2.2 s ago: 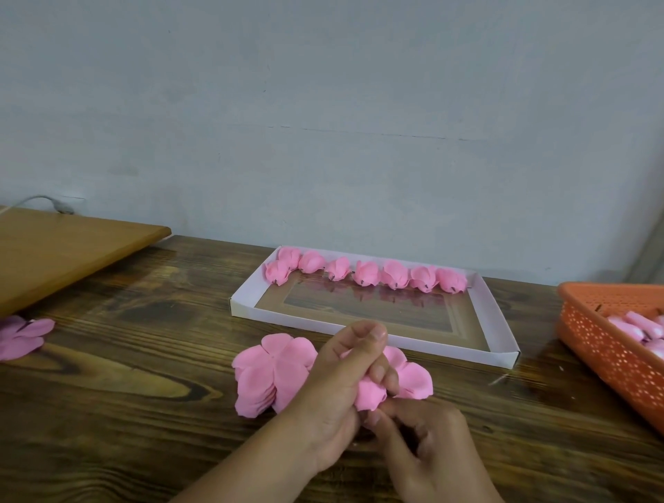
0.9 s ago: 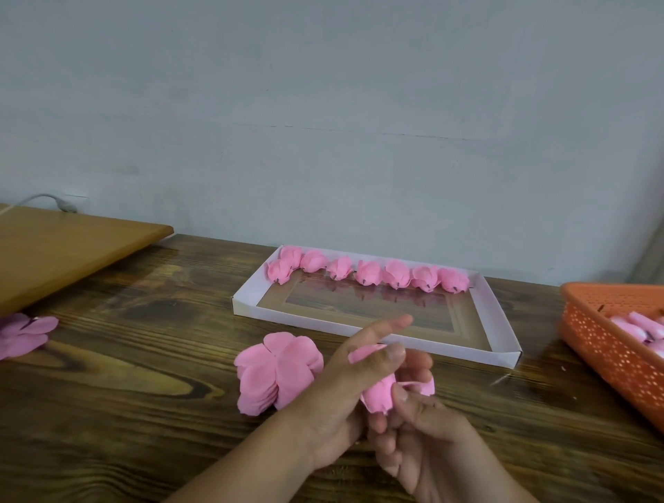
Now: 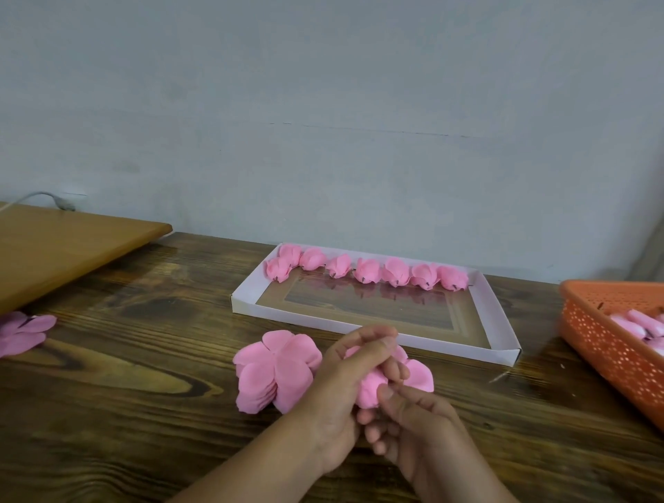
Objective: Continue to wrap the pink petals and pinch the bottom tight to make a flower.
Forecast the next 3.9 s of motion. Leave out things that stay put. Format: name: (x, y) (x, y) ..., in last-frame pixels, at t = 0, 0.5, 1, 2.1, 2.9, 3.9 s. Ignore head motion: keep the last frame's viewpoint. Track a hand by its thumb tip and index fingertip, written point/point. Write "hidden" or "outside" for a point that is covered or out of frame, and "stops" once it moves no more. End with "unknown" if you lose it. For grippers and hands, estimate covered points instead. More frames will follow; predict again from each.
pink wrapped flower: (370, 387) (371, 392) (359, 395) (365, 395) (359, 396) (364, 400)
left hand: (405, 340)/(399, 332) (398, 342)/(389, 331) (383, 334)/(381, 326) (388, 344)/(381, 332) (379, 338)/(374, 327) (393, 344)/(384, 328)
right hand: (373, 399)/(357, 414) (355, 414)/(353, 383) (353, 397)/(346, 395) (351, 420)/(360, 385) (342, 429)/(359, 399) (360, 416)/(353, 395)

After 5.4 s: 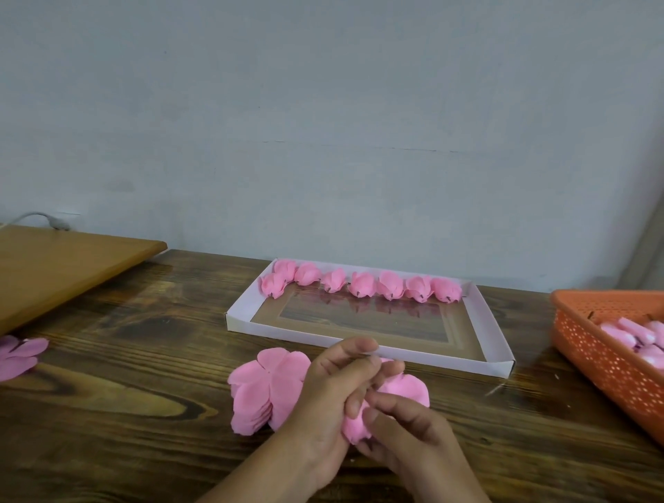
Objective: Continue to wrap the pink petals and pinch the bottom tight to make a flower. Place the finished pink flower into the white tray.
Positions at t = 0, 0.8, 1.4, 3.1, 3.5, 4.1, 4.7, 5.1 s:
pink wrapped flower: (357, 423) (370, 420) (359, 427) (326, 258) (295, 280) (302, 287) stops
left hand: (374, 362)/(378, 351) (377, 370)/(383, 366) (372, 367)/(381, 363) (325, 270)/(317, 263) (298, 278)/(293, 279) (303, 285)/(286, 285) (383, 361)/(380, 341) unknown
right hand: (358, 420)/(350, 402) (354, 459)/(342, 440) (350, 428)/(345, 413) (411, 400)/(408, 368) (419, 427)/(401, 373) (426, 426)/(410, 378) (472, 364)/(471, 338) outside

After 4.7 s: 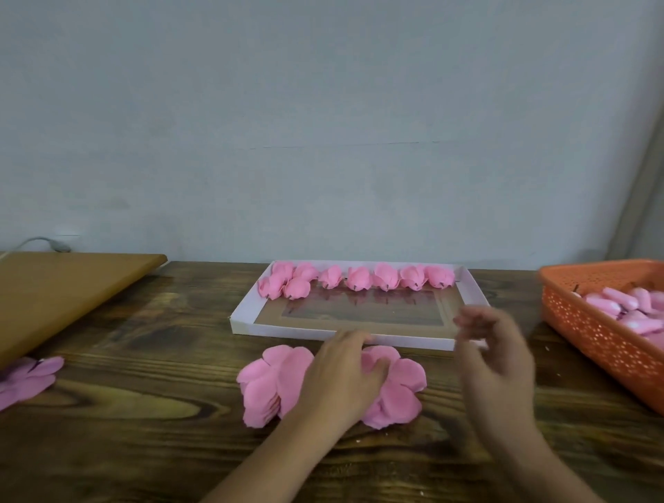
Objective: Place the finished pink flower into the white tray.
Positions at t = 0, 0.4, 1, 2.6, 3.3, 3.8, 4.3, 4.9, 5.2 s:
pink five-petal sheet: (389, 384) (389, 384) (385, 383) (378, 379) (379, 380) (381, 382) (367, 377) (378, 381) (384, 388)
pink foam bud core: hidden hidden hidden hidden hidden (607, 271) (414, 352) (415, 360) (412, 363)
right hand: (460, 342)/(455, 318) outside (633, 341)/(637, 348) (615, 348)/(623, 355) unknown

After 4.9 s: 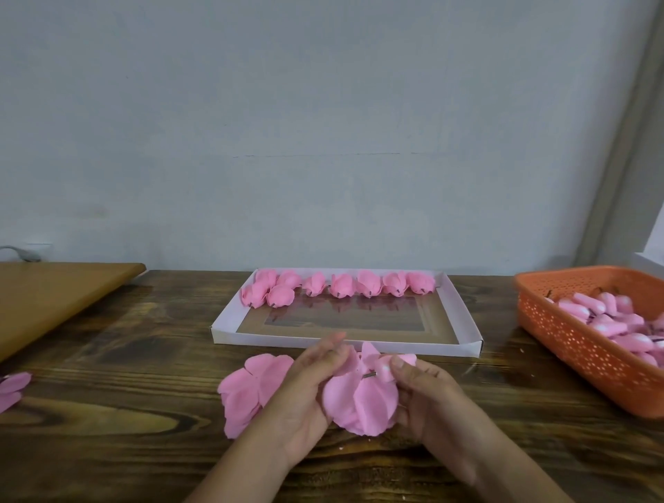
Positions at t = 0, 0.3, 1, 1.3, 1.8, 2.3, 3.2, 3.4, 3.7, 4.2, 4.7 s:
pink five-petal sheet: (360, 387) (365, 393) (366, 384) (370, 392) (363, 387) (369, 388) (372, 395) (376, 395) (376, 395) (377, 400) (379, 389)
pink foam bud core: (395, 365) (393, 368) (393, 371) (384, 379) (382, 373) (384, 371) (387, 367) (387, 364) stops
left hand: (358, 354)/(355, 341) (364, 364)/(381, 366) (356, 372)/(360, 360) (363, 375)/(372, 368) (360, 361)/(370, 366) (366, 368)/(374, 366) (369, 368)/(379, 357) (371, 366)/(380, 359) (374, 364)/(381, 355) (369, 363)/(387, 369) (376, 372)/(377, 364)
right hand: (384, 359)/(360, 368) (379, 370)/(362, 369) (376, 383)/(374, 365) (363, 395)/(367, 370) (370, 392)/(372, 361) (371, 387)/(370, 362) (377, 382)/(380, 345) (378, 380)/(390, 339) (383, 379)/(384, 360) (378, 383)/(379, 358) (385, 371)/(382, 359)

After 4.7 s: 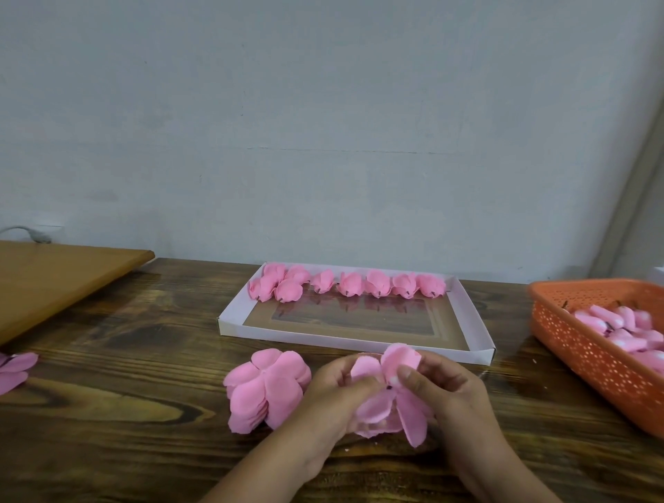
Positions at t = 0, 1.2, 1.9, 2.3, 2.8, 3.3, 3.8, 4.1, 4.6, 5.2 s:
pink five-petal sheet: (389, 392) (385, 400) (379, 405) (384, 403) (389, 406) (389, 413) (374, 386) (376, 387) (370, 382) (381, 391)
pink foam bud core: (398, 362) (393, 370) (392, 376) (394, 372) (398, 370) (395, 373) (367, 350) (369, 353) (360, 346) (373, 359)
left hand: (387, 374)/(387, 367) (369, 360)/(388, 365) (377, 359)/(394, 366) (384, 365)/(404, 372) (387, 378)/(397, 363) (393, 383)/(404, 380) (371, 345)/(381, 348) (368, 351)/(382, 348) (357, 345)/(370, 343) (373, 364)/(383, 354)
right hand: (397, 375)/(394, 361) (390, 381)/(384, 367) (383, 386)/(375, 369) (391, 383)/(384, 371) (390, 388)/(389, 365) (386, 392)/(382, 365) (393, 384)/(381, 367) (403, 379)/(394, 363) (411, 373)/(409, 359) (380, 394)/(371, 385)

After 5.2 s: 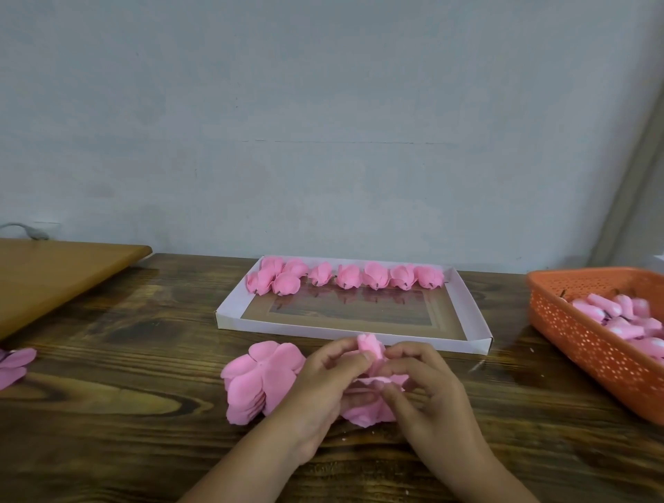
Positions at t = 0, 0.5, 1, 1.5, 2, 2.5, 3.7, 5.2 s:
pink five-petal sheet: (378, 381) (388, 385) (393, 378) (367, 363) (378, 365) (378, 365) (386, 372) (371, 342)
pink foam bud core: (369, 349) (380, 358) (380, 354) (347, 330) (355, 337) (354, 340) (379, 357) (365, 338)
left hand: (369, 354)/(380, 344) (383, 356)/(391, 349) (382, 360)/(390, 348) (345, 328)/(355, 334) (352, 334)/(360, 337) (350, 339)/(361, 332) (378, 364)/(387, 346) (378, 346)/(377, 334)
right hand: (377, 384)/(367, 375) (387, 367)/(386, 372) (381, 368)/(395, 355) (384, 377)/(377, 373) (389, 372)/(370, 370) (392, 369)/(396, 341) (388, 370)/(392, 353) (390, 362)/(377, 367)

